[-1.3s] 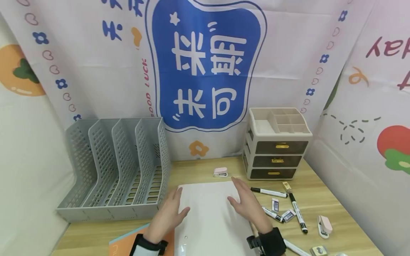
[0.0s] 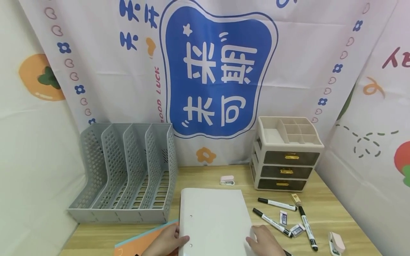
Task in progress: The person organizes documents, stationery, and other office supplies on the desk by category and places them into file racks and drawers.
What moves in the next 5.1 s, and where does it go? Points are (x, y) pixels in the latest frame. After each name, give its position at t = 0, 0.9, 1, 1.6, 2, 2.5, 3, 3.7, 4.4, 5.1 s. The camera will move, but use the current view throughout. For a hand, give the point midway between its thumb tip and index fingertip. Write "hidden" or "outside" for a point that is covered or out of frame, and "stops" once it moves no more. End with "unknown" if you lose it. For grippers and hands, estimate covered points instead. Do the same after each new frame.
white ring binder: (216, 228) (218, 219) (218, 217) (209, 198) (205, 191) (190, 187) (172, 177) (132, 163) (101, 168) (104, 165)
left hand: (182, 234) (177, 226) (176, 223) (171, 211) (168, 210) (160, 209) (146, 207) (112, 202) (80, 212) (82, 202)
right hand: (242, 235) (247, 214) (247, 213) (240, 192) (235, 182) (216, 143) (193, 129) (154, 109) (117, 112) (107, 117)

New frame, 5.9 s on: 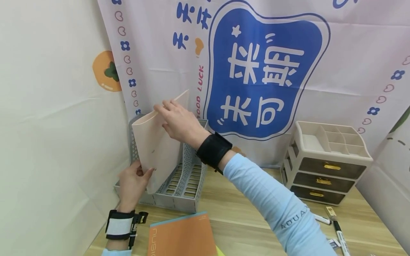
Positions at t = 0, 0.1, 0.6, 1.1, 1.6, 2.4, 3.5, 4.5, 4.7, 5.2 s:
white ring binder: (159, 146) (160, 146) (165, 148) (166, 153) (165, 160) (163, 154) stops
orange notebook with blue spine: (182, 238) (182, 238) (182, 238) (182, 238) (182, 238) (182, 238) (191, 237) (197, 220) (201, 217) (212, 209)
left hand: (145, 167) (147, 166) (152, 165) (155, 169) (155, 177) (143, 182) (177, 227) (179, 212) (182, 210) (194, 209)
right hand: (153, 116) (153, 117) (159, 118) (161, 125) (162, 138) (175, 140) (206, 229) (210, 205) (211, 193) (208, 178)

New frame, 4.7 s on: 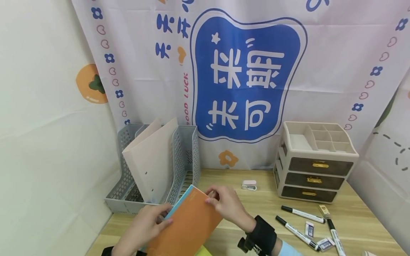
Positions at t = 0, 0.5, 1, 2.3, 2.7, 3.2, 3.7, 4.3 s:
orange notebook with blue spine: (186, 225) (197, 216) (185, 192) (182, 170) (186, 176) (186, 178) (187, 177) (189, 176)
left hand: (170, 219) (182, 217) (173, 198) (172, 182) (178, 179) (181, 179) (183, 178) (184, 175)
right hand: (200, 200) (195, 184) (179, 163) (168, 161) (174, 161) (178, 162) (181, 161) (183, 161)

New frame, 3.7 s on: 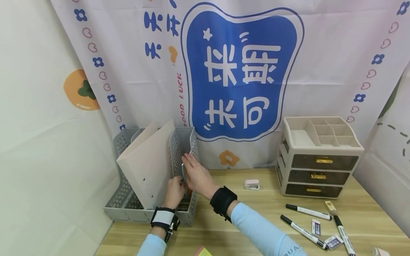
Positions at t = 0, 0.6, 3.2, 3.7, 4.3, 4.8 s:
orange notebook with blue spine: (186, 181) (188, 180) (188, 172) stops

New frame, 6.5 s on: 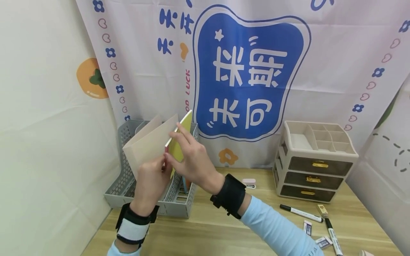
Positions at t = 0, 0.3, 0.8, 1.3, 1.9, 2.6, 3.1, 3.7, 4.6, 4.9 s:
yellow notebook with pink spine: (177, 146) (176, 141) (174, 136) (179, 141) (184, 151) (187, 166) (188, 168) (188, 165) stops
left hand: (165, 161) (164, 155) (162, 148) (169, 154) (177, 163) (181, 170) (183, 173) (184, 171) (219, 160) (260, 156)
right hand: (163, 144) (162, 138) (159, 131) (165, 136) (173, 146) (180, 155) (182, 158) (183, 159) (275, 159) (309, 165)

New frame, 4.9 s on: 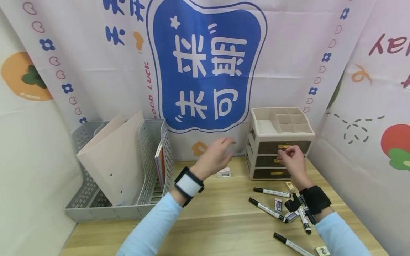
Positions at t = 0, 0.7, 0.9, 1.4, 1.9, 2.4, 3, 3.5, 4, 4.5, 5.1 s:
translucent drawer with gold handle: (283, 147) (283, 148) (283, 147) (283, 149) (289, 155) (292, 161) stops
white eraser in dark blue sleeve: (290, 217) (290, 217) (290, 217) (290, 217) (290, 217) (290, 217) (290, 217) (290, 217) (291, 214) (291, 212) (291, 208)
left hand: (229, 147) (255, 139) (255, 139) (254, 138) (255, 138) (255, 138) (256, 137) (255, 137) (257, 134) (260, 160) (265, 172)
right hand: (275, 150) (282, 144) (280, 144) (279, 147) (290, 157) (296, 167) (297, 169) (287, 202) (286, 213) (284, 211) (286, 204)

